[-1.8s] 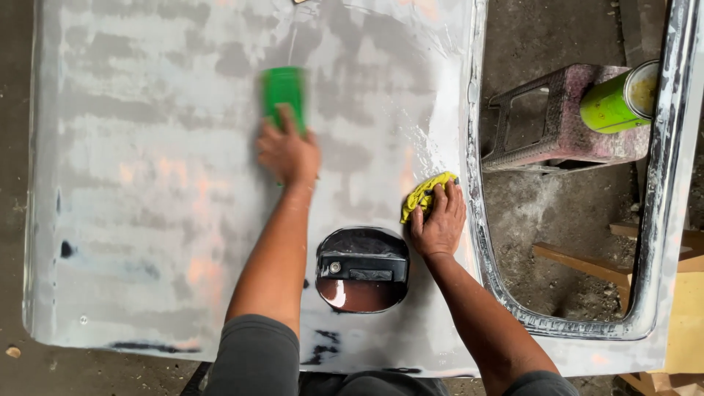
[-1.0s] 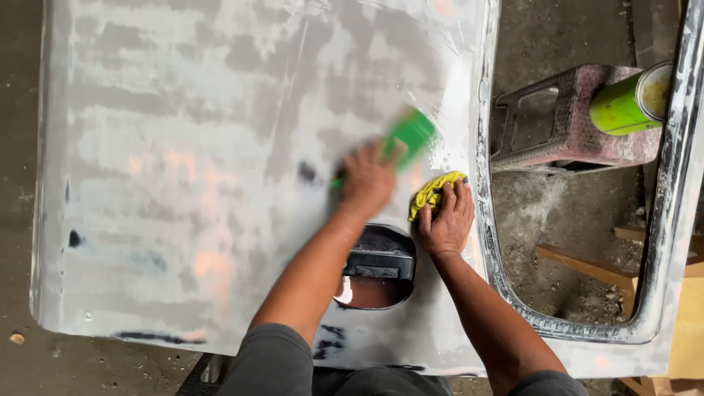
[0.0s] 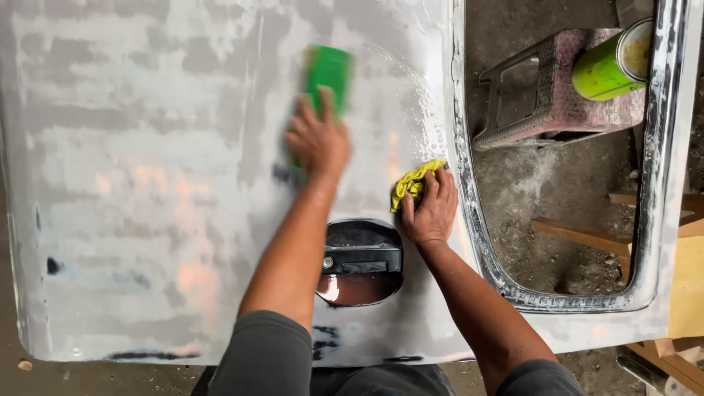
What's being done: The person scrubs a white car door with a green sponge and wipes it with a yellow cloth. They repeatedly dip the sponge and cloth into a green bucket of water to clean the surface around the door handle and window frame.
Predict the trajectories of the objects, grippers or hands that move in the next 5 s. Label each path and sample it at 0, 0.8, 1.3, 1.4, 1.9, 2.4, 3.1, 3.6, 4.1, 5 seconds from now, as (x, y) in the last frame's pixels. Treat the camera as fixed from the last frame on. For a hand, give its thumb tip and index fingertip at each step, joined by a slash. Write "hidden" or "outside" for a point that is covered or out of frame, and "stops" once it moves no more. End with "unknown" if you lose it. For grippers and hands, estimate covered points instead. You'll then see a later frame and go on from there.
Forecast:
green sanding block: (322, 101) (284, 154) (251, 168) (289, 168) (295, 169) (416, 265) (458, 302) (443, 299) (464, 311) (412, 301)
yellow and grey cloth: (417, 181) (418, 185) (416, 212) (417, 214) (432, 268) (432, 305) (453, 343) (386, 327) (376, 324) (288, 323)
left hand: (342, 123)/(325, 87) (304, 176)/(284, 142) (276, 179)/(252, 153) (313, 187)/(292, 155) (315, 187)/(297, 154) (417, 292)/(423, 257) (450, 355)/(440, 325) (410, 358)/(395, 322) (374, 348)/(381, 324) (292, 348)/(288, 322)
right hand: (407, 196)/(429, 172) (408, 199)/(429, 173) (408, 231)/(424, 207) (408, 234)/(425, 210) (422, 299)/(441, 277) (429, 335)/(437, 313) (476, 311)/(482, 293) (424, 307)/(474, 274) (438, 325)/(456, 291) (391, 308)/(404, 280)

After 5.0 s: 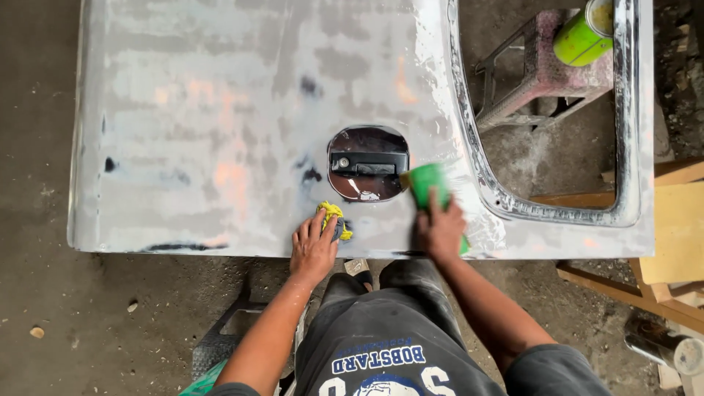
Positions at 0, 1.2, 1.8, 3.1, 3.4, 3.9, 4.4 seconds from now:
green sanding block: (438, 209) (524, 242) (600, 254) (501, 244) (559, 248) (525, 254) (410, 223)
yellow and grey cloth: (333, 220) (358, 221) (409, 223) (406, 227) (402, 228) (415, 228) (365, 218)
left hand: (336, 244)/(334, 217) (362, 244)/(362, 220) (413, 244)/(412, 219) (418, 247)/(412, 223) (416, 248)/(408, 224) (425, 249)/(423, 220) (373, 238)/(370, 209)
right hand: (419, 218)/(430, 189) (504, 243)/(521, 220) (575, 252)/(601, 235) (485, 258)/(483, 231) (538, 249)/(562, 230) (506, 258)/(523, 234) (399, 237)/(410, 207)

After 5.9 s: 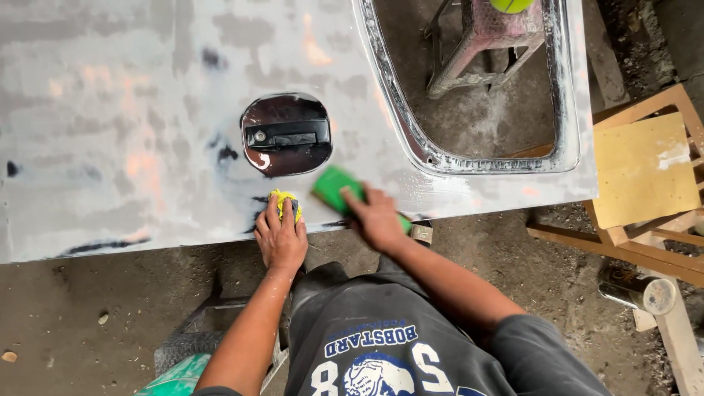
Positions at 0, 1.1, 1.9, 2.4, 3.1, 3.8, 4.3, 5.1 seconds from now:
green sanding block: (360, 204) (393, 162) (337, 189) (355, 184) (370, 208) (371, 211) (349, 171) (360, 195)
yellow and grey cloth: (286, 207) (261, 198) (281, 195) (283, 194) (285, 195) (284, 194) (283, 195) (310, 194)
left hand: (302, 223)/(289, 200) (282, 211)/(261, 193) (300, 212)/(286, 191) (299, 215)/(288, 192) (300, 213)/(289, 192) (299, 213)/(289, 191) (298, 214)/(287, 192) (318, 217)/(314, 197)
right hand: (351, 222)/(344, 190) (379, 180)/(382, 146) (330, 205)/(319, 175) (353, 205)/(343, 173) (372, 227)/(353, 200) (369, 232)/(356, 204) (342, 188)/(337, 154) (352, 216)/(347, 183)

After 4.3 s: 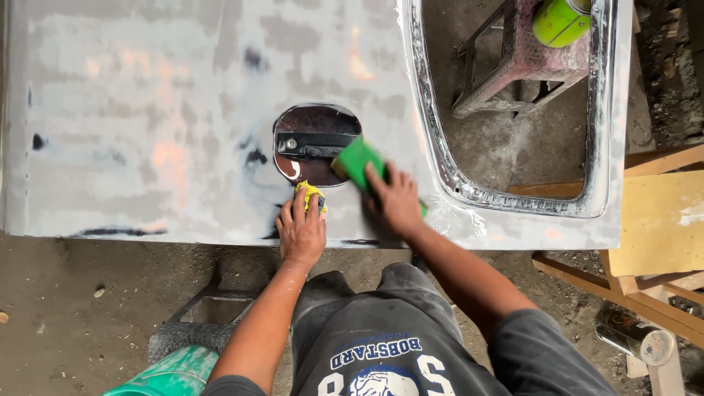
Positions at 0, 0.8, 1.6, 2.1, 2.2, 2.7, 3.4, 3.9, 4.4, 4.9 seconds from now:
green sanding block: (380, 183) (388, 209) (232, 165) (245, 140) (231, 140) (279, 130) (265, 212) (208, 217) (340, 187) (267, 210)
yellow and grey cloth: (310, 198) (337, 201) (174, 216) (155, 212) (154, 213) (150, 202) (150, 207) (142, 209) (141, 210) (130, 212)
left hand: (323, 219)/(315, 196) (341, 224)/(341, 204) (190, 233)/(174, 212) (171, 231)/(155, 207) (170, 234)/(153, 209) (158, 222)/(153, 197) (148, 228)/(152, 205) (143, 231)/(146, 205) (140, 232)/(143, 207) (116, 232)/(134, 212)
right hand: (370, 199)/(370, 164) (377, 228)/(377, 195) (229, 185)/(213, 148) (236, 162)/(224, 126) (222, 158)/(210, 121) (271, 145)/(267, 107) (263, 225)/(253, 197) (213, 235)/(192, 203) (325, 186)/(352, 171) (254, 218)/(265, 193)

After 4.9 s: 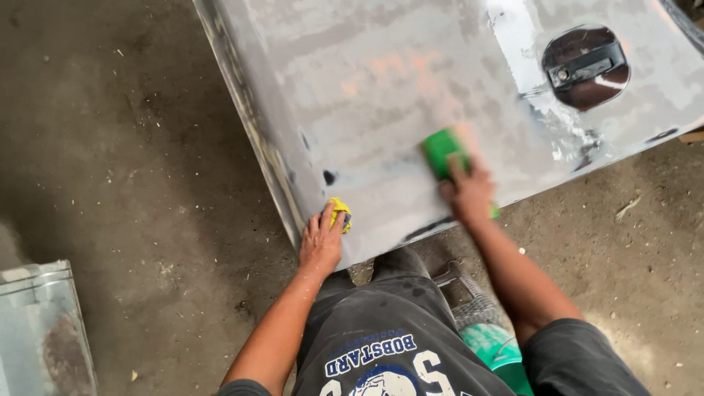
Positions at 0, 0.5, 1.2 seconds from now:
green sanding block: (459, 174) (358, 233) (342, 266)
yellow and grey cloth: (339, 215) (319, 228) (304, 230)
left hand: (333, 236)/(342, 213) (316, 249)/(323, 224) (299, 251)/(309, 229)
right hand: (446, 186)/(452, 158) (344, 248)/(349, 218) (325, 273)/(339, 246)

